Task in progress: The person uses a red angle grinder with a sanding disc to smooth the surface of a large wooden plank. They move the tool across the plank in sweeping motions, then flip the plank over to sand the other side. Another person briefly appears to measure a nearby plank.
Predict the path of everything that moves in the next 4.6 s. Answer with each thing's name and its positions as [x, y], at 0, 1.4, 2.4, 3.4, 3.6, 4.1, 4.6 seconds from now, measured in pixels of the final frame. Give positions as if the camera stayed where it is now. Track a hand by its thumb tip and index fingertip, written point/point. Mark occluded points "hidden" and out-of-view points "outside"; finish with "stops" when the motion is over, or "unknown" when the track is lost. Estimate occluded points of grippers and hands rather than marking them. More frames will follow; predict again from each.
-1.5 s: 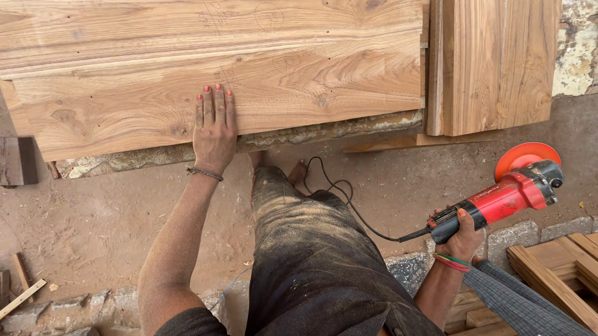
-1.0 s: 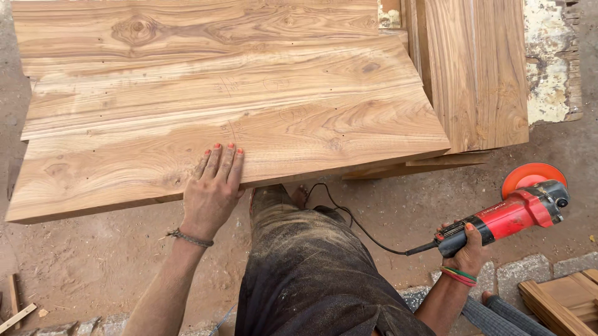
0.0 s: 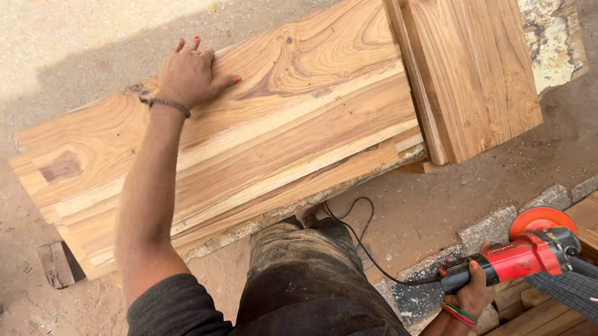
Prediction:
red angle grinder with sanding disc: [517, 258] [365, 197] [409, 165] [407, 141] [400, 143] [426, 124] [424, 129]
large wooden plank with pale stripe: [224, 131] [275, 149] stops
left hand: [236, 76]/[208, 56] [393, 218]/[382, 182] [435, 189]/[423, 166] [431, 154]/[411, 139] [429, 159]/[410, 142] [448, 145]/[429, 134] [448, 146]/[425, 132]
right hand: [472, 262]/[488, 247] [375, 247]/[394, 196] [389, 229]/[416, 218] [406, 205]/[421, 148] [404, 203]/[415, 146] [431, 182]/[436, 138] [433, 185]/[437, 136]

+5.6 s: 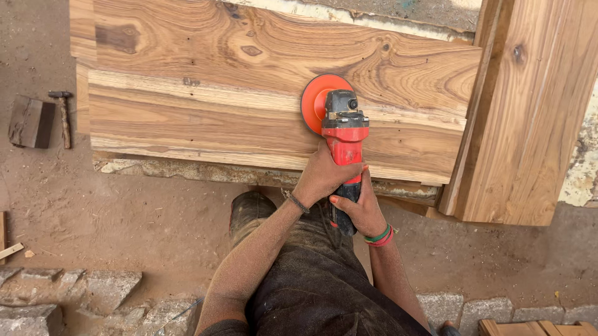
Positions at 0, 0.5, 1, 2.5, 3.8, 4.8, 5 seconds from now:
red angle grinder with sanding disc: [345, 140] [290, 131] [211, 132] [216, 115] [218, 130] [241, 137] [253, 137]
left hand: [363, 165]/[338, 141] [310, 158]/[288, 134] [230, 152]/[214, 132] [235, 135]/[232, 115] [233, 149]/[226, 128] [260, 156]/[250, 134] [276, 157]/[262, 136]
right hand: [332, 197]/[353, 159] [285, 193]/[306, 150] [219, 193]/[236, 145] [234, 183]/[243, 128] [243, 194]/[251, 134] [256, 202]/[271, 142] [260, 203]/[281, 143]

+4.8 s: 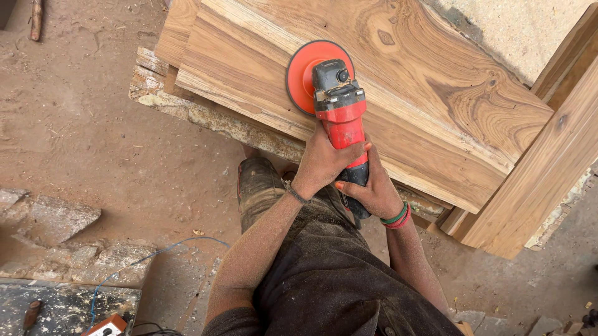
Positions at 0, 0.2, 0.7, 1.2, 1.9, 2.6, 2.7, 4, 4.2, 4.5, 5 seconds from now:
red angle grinder with sanding disc: [341, 119] [348, 122] [359, 134] [391, 143] [471, 196] [406, 142] [395, 136] [333, 122] [365, 141] [423, 175] [490, 228]
left hand: [368, 146]/[345, 118] [374, 151]/[347, 123] [384, 160]/[365, 135] [412, 170]/[392, 148] [478, 221]/[460, 197] [415, 175]/[391, 143] [405, 168]/[381, 135] [356, 151]/[343, 133] [384, 169]/[371, 151] [437, 203]/[427, 188] [490, 250]/[475, 222]
right hand: [336, 186]/[360, 133] [340, 188]/[366, 137] [352, 196]/[376, 148] [380, 202]/[402, 160] [445, 234]/[463, 213] [377, 193]/[398, 165] [367, 187]/[389, 158] [331, 193]/[356, 141] [359, 207]/[384, 158] [404, 227]/[426, 192] [460, 254]/[478, 236]

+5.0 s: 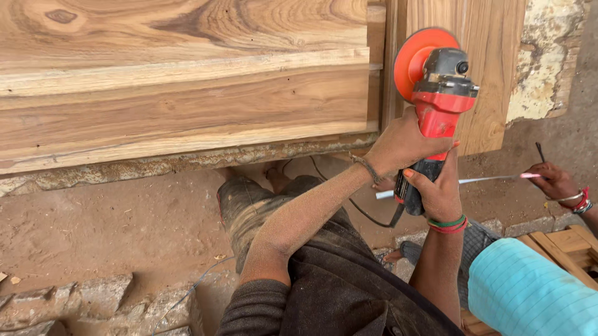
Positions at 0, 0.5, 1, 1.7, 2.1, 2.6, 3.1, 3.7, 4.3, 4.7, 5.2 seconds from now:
red angle grinder with sanding disc: [439, 108] [360, 103] [334, 102] [365, 84] [246, 90] [222, 100] [355, 87] [303, 84] [43, 112] [21, 165] [175, 145]
left hand: [449, 139]/[428, 109] [383, 128]/[358, 103] [359, 132]/[341, 110] [379, 114]/[355, 92] [267, 114]/[254, 97] [250, 121]/[242, 108] [376, 115]/[357, 95] [321, 117]/[301, 90] [59, 133]/[64, 115] [49, 177]/[50, 160] [205, 166]/[199, 149]
right hand: [403, 166]/[430, 127] [352, 166]/[370, 123] [333, 173]/[351, 127] [342, 149]/[363, 113] [256, 161]/[275, 117] [238, 169]/[257, 111] [344, 154]/[365, 117] [286, 154]/[307, 116] [94, 181]/[101, 122] [79, 225]/[78, 158] [204, 214]/[218, 151]

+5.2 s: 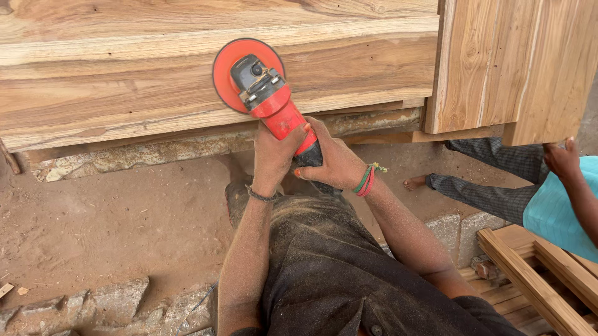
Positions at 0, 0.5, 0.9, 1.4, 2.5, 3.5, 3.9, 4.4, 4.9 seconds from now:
red angle grinder with sanding disc: [273, 109] [412, 105] [318, 130] [47, 37] [430, 81] [380, 114] [458, 112] [479, 65] [478, 4]
left hand: [306, 127]/[291, 115] [434, 130]/[410, 113] [341, 153]/[324, 134] [86, 52]/[90, 41] [451, 103]/[434, 92] [412, 155]/[404, 115] [464, 143]/[462, 111] [477, 104]/[455, 94] [383, 154]/[371, 145]
right hand: [299, 174]/[308, 117] [403, 164]/[418, 130] [323, 193]/[338, 150] [115, 119]/[108, 52] [453, 195]/[437, 143] [414, 183]/[352, 160] [453, 176]/[425, 141] [458, 107]/[479, 105] [460, 47]/[484, 42]

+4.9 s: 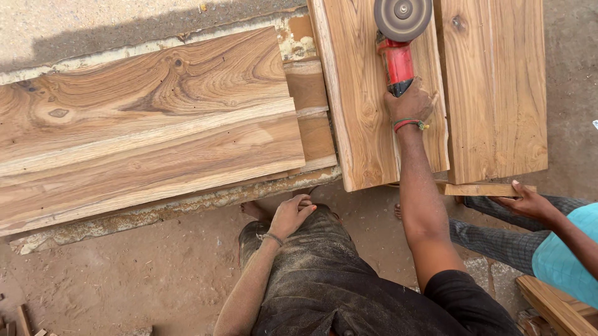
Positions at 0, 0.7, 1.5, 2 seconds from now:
red angle grinder with sanding disc: [398, 51] [376, 51] stops
large wooden plank with pale stripe: [117, 135] [117, 135] [100, 164] [70, 167]
left hand: [315, 206]/[309, 196] [255, 215]/[248, 212] [134, 211]/[149, 197] [77, 206]/[111, 182]
right hand: [389, 94]/[413, 85] [349, 113]/[360, 103] [301, 147]/[319, 150] [294, 153]/[303, 147]

